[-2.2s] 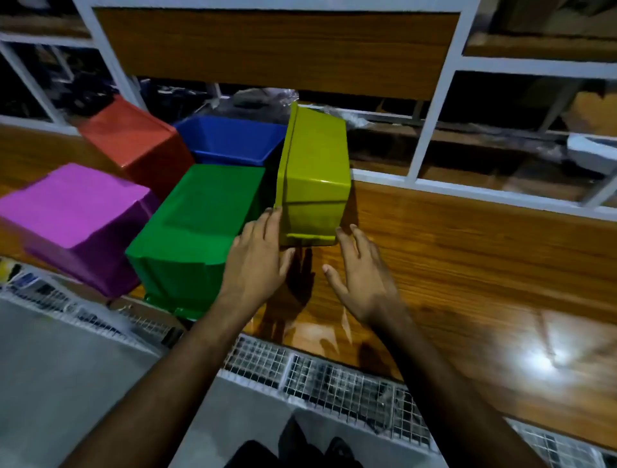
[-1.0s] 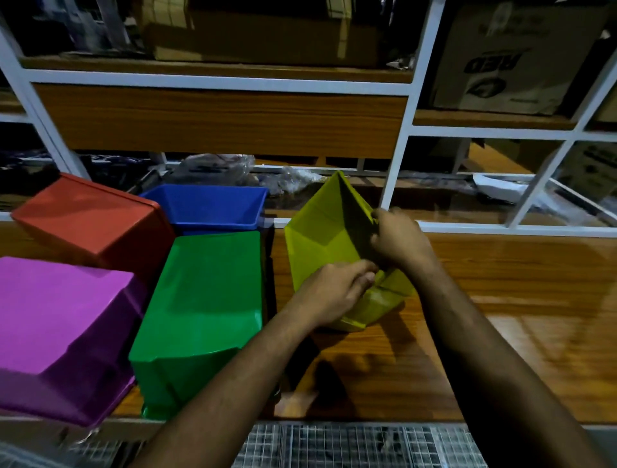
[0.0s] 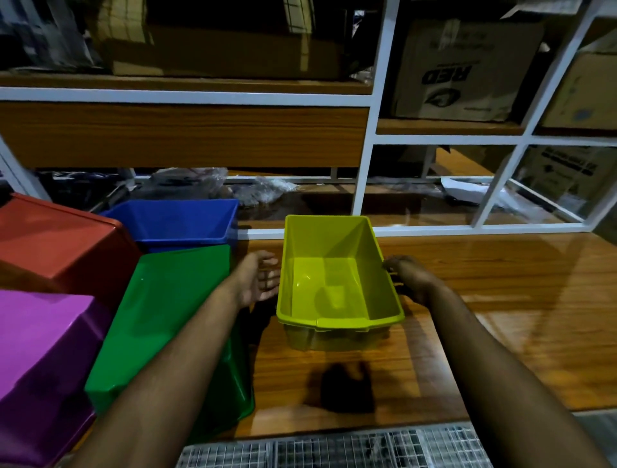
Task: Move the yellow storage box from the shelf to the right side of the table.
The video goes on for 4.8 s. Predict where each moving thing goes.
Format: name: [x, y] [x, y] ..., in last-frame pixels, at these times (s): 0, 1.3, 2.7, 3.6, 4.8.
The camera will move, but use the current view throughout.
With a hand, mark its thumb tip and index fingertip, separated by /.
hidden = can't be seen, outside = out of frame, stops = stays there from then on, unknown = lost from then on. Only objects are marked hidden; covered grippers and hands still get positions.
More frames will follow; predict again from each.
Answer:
yellow storage box: [336, 280] outside outside outside outside
left hand: [275, 258]/[280, 263] outside outside outside outside
right hand: [386, 262]/[379, 267] outside outside outside outside

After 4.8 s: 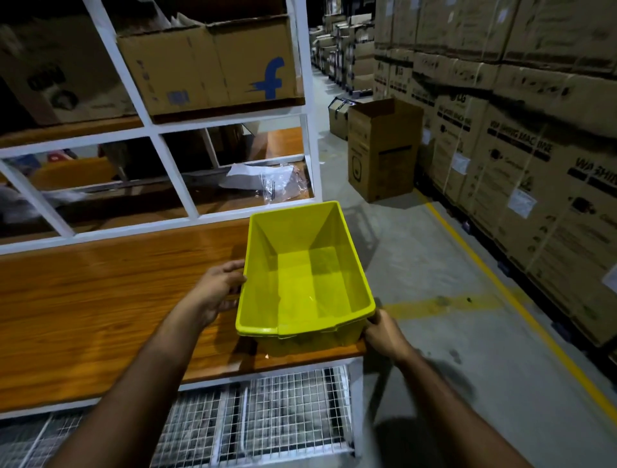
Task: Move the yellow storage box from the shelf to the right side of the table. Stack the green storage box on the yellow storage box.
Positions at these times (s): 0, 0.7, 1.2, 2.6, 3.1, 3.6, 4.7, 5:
left hand: [245, 279]/[255, 262] [247, 275]/[257, 260] [244, 273]/[254, 261] [245, 273]/[251, 265] [163, 284]/[156, 258] outside outside outside
right hand: [363, 322]/[349, 322] [361, 319]/[349, 309] [361, 317]/[350, 305] [371, 304]/[367, 291] [272, 243]/[273, 224] outside outside outside

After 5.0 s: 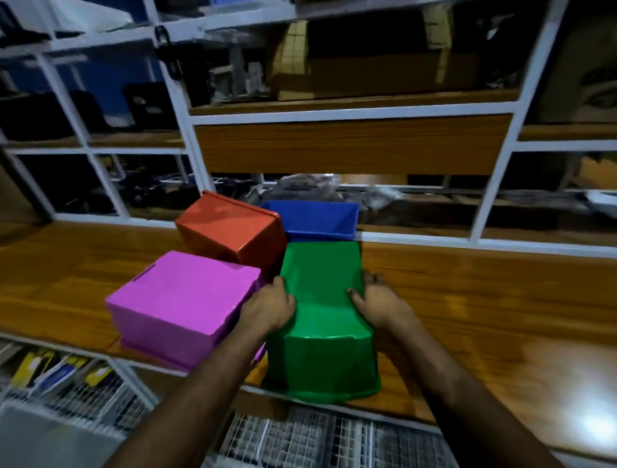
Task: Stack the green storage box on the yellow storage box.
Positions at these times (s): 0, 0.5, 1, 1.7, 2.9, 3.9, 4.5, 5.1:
green storage box: [323, 317] [332, 327] [347, 333] [387, 322] [398, 333] hidden hidden hidden
left hand: [291, 294]/[280, 287] [307, 297]/[303, 283] [362, 278]/[358, 282] [359, 289]/[366, 280] [346, 298]/[360, 295] unknown
right hand: [349, 289]/[362, 273] [369, 297]/[381, 307] [363, 275]/[362, 260] [412, 273]/[420, 258] [465, 328]/[461, 325] unknown

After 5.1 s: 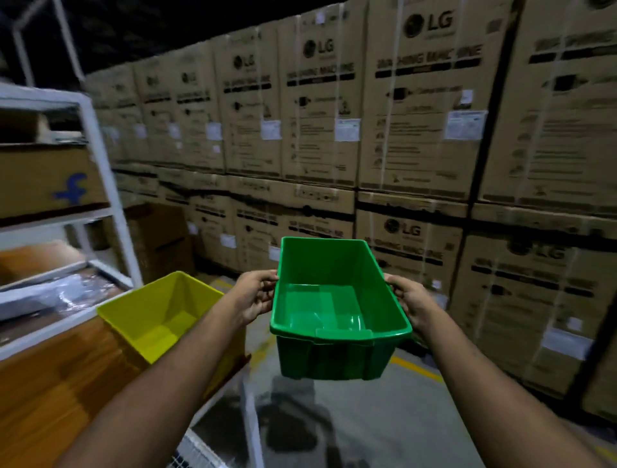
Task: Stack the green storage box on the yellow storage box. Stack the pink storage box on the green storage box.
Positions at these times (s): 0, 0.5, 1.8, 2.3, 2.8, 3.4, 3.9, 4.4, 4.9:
green storage box: [334, 307] [234, 265] [181, 315] [180, 322] [173, 319] [173, 319] hidden hidden hidden
left hand: [277, 282]/[287, 276] [171, 250]/[176, 246] [124, 333]/[126, 324] [125, 340]/[113, 331] [82, 339]/[69, 330] unknown
right hand: [385, 281]/[375, 279] [270, 231]/[262, 232] [212, 280]/[207, 280] [214, 286]/[210, 289] [178, 273]/[170, 265] outside unknown

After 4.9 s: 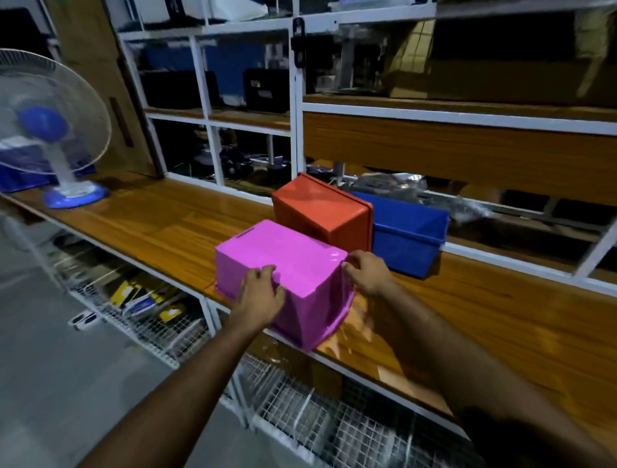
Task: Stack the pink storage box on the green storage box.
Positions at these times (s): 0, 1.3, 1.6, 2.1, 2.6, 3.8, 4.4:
pink storage box: [285, 278] [371, 359] [432, 364] [447, 333] [468, 326] [486, 328] [469, 330]
left hand: [283, 287]/[272, 268] [333, 341]/[329, 328] [395, 355]/[401, 337] [411, 313]/[415, 292] [462, 325]/[440, 293] [465, 296]/[462, 287] [485, 275]/[467, 272]
right hand: [344, 265]/[351, 261] [417, 353]/[426, 346] [488, 368]/[494, 361] [493, 338]/[494, 338] [504, 324]/[519, 317] [526, 298]/[551, 284] [508, 275]/[502, 274]

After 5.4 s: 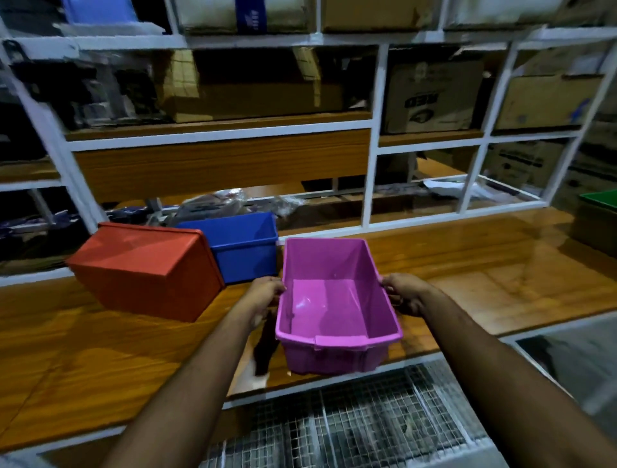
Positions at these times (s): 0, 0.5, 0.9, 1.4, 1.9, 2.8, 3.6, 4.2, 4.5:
pink storage box: [334, 304] [564, 342] outside outside outside outside outside outside outside
left hand: [284, 291]/[292, 287] [484, 302]/[497, 298] outside outside outside outside outside outside outside
right hand: [380, 285]/[381, 288] outside outside outside outside outside outside outside outside

